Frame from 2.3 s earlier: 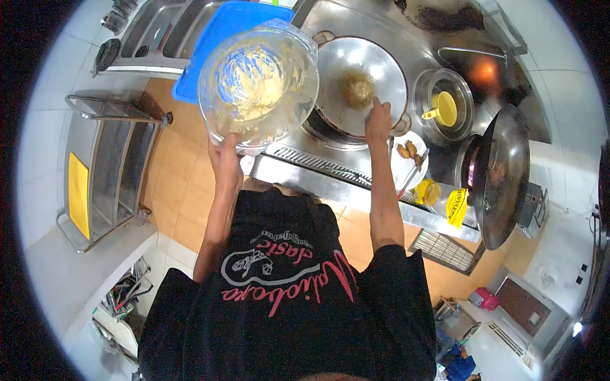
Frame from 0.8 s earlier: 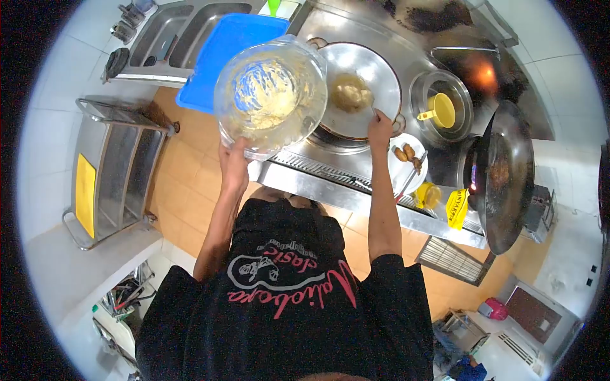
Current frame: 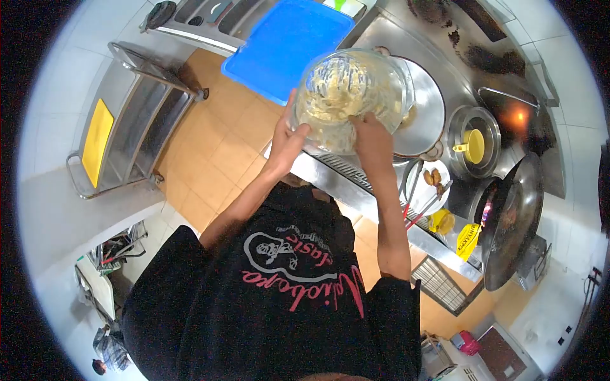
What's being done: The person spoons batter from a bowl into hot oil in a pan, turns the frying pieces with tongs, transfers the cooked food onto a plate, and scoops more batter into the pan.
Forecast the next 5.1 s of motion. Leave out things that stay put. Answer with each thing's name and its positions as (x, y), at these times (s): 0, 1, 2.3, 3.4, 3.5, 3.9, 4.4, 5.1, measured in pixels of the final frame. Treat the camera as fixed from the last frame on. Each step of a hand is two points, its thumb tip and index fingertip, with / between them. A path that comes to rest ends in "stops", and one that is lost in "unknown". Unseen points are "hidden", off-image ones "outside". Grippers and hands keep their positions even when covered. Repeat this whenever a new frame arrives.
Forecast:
clear glass mixing bowl: (349, 99) (348, 93) (337, 85) (338, 89) (339, 89) (342, 91) (347, 99) (347, 98)
metal spoon: (349, 114) (353, 105) (407, 130) (408, 129) (410, 129) (428, 129) (346, 102) (345, 104)
right hand: (362, 128)/(354, 113) (366, 118)/(358, 109) (408, 145)/(409, 130) (407, 143)/(409, 130) (409, 146)/(412, 133) (434, 151)/(432, 137) (362, 120)/(354, 102) (361, 120)/(357, 104)

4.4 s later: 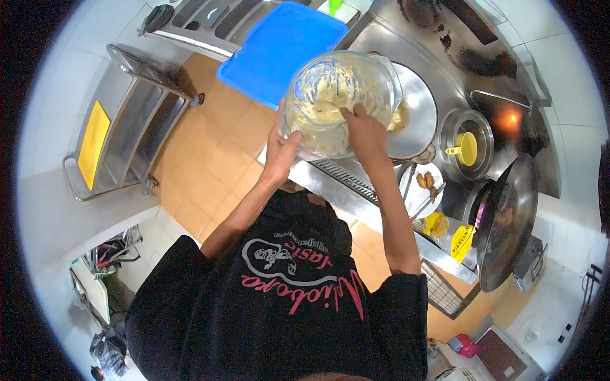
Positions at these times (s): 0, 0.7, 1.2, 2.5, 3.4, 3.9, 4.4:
metal spoon: (338, 106) (337, 108) (359, 78) (351, 99) (346, 102) (344, 107) (338, 107)
right hand: (354, 124)/(346, 106) (354, 124)/(349, 108) (372, 94)/(365, 76) (363, 118)/(357, 105) (354, 125)/(350, 104) (359, 126)/(352, 105) (354, 131)/(346, 108)

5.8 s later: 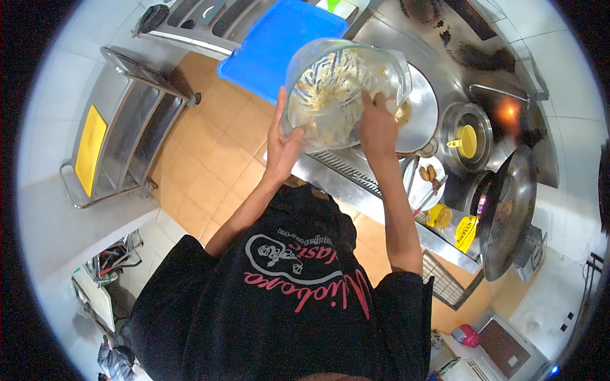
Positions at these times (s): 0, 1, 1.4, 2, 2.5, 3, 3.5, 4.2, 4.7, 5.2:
clear glass mixing bowl: (345, 93) (348, 99) (353, 97) (350, 99) (349, 100) (347, 98) (339, 95) (331, 93) stops
metal spoon: (358, 91) (347, 104) (360, 106) (314, 110) (341, 113) (312, 116) (397, 117) (417, 116) (415, 113) (416, 110)
left hand: (298, 132)/(283, 91) (298, 134)/(289, 92) (304, 132)/(293, 88) (305, 135)/(292, 92) (304, 135)/(292, 94) (303, 131)/(289, 91) (301, 127)/(290, 100) (296, 126)/(286, 102) stops
right hand: (367, 112)/(366, 92) (359, 126)/(357, 105) (364, 127)/(365, 111) (322, 121)/(319, 111) (349, 122)/(346, 112) (325, 128)/(320, 121) (408, 137)/(403, 125) (414, 128)/(419, 116) (413, 127)/(417, 113) (414, 123)/(418, 108)

